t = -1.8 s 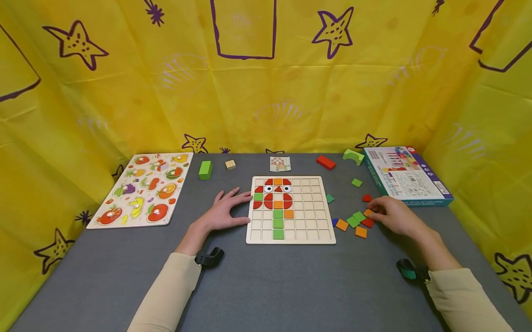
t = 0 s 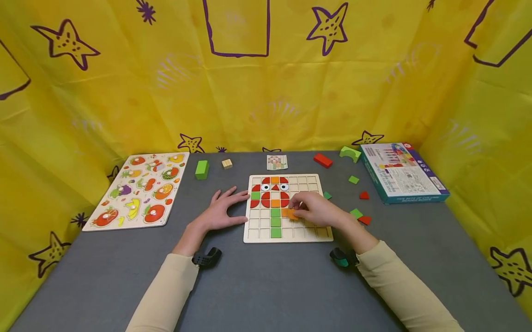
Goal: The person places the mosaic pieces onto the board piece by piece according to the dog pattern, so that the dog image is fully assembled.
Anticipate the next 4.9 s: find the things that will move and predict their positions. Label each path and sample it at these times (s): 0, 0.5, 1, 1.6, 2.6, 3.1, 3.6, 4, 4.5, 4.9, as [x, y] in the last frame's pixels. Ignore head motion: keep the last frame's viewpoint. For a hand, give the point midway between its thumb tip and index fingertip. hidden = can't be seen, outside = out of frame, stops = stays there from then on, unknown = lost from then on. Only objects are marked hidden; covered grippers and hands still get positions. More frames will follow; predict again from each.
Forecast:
orange square tile: [339, 222] [339, 222] [339, 222] [339, 222] [338, 221] [333, 214] [306, 209] [296, 210] stops
right hand: [289, 214] [281, 221] [281, 222] [317, 207] [335, 223] [329, 212] [301, 208] [291, 209] [291, 211] [292, 213]

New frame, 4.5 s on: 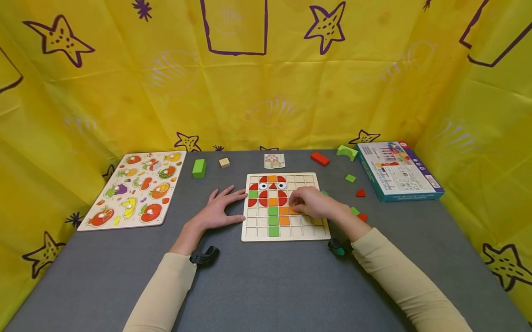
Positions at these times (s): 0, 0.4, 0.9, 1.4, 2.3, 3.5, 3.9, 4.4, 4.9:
orange square tile: [355, 226] [355, 226] [355, 226] [355, 226] [355, 227] [338, 218] [319, 215] [298, 219] [296, 220]
right hand: [289, 210] [290, 212] [291, 211] [316, 204] [353, 229] [336, 218] [315, 214] [294, 218] [291, 220]

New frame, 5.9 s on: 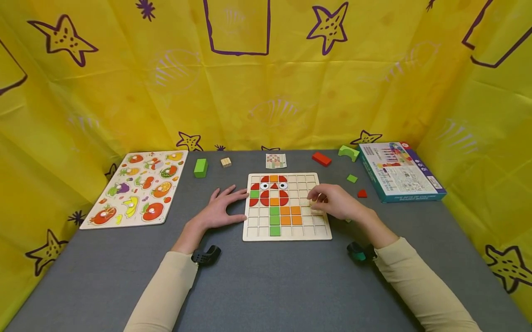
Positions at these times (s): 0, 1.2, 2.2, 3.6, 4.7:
teal quarter-circle tile: hidden [326, 195] [308, 210] stops
green square tile: [347, 220] [347, 220] [347, 220] [347, 216] [309, 218]
right hand: [308, 206] [324, 197] [304, 209] [343, 216] [305, 217]

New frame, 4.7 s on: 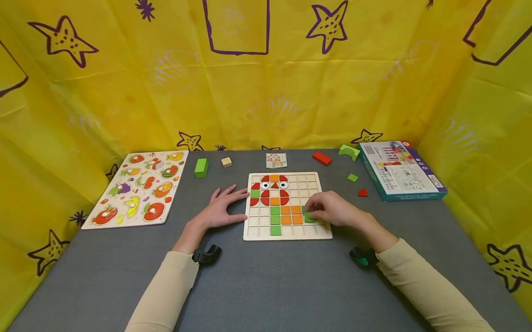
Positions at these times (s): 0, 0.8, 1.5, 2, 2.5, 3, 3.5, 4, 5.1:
green square tile: hidden hidden [353, 211] [348, 211] [319, 217] [309, 229] stops
right hand: [306, 217] [319, 205] [348, 213] [345, 215] [317, 215] [306, 228] [310, 219] [341, 176] [353, 178]

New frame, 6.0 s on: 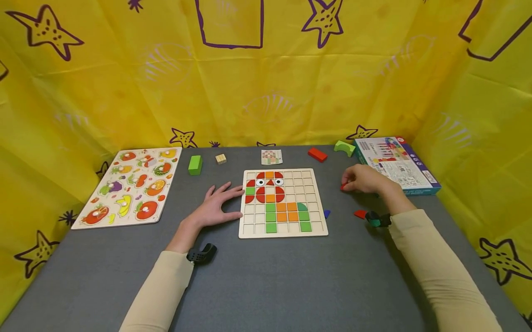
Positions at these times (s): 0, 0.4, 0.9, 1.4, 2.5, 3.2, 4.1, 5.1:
green square tile: hidden hidden [350, 174] [350, 174] hidden [345, 177] [298, 186] [288, 191]
red quarter-circle tile: [344, 187] [325, 182] [298, 178] [288, 182] stops
right hand: [342, 188] [322, 181] [294, 177] [284, 181] [339, 170] [342, 177] [292, 182] [285, 190]

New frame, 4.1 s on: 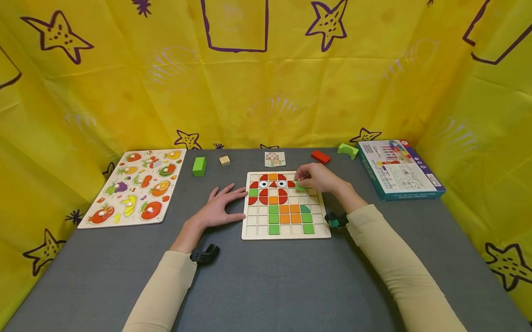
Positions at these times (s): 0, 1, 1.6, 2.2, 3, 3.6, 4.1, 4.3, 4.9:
green square tile: [301, 187] [291, 192] stops
red quarter-circle tile: [363, 216] [363, 216] [363, 216] [363, 216] [362, 217] [323, 199] [298, 197] [296, 198] [292, 199]
right hand: [295, 184] [288, 192] [298, 187] [332, 198] [360, 219] [318, 199] [294, 196] [291, 197] [290, 200]

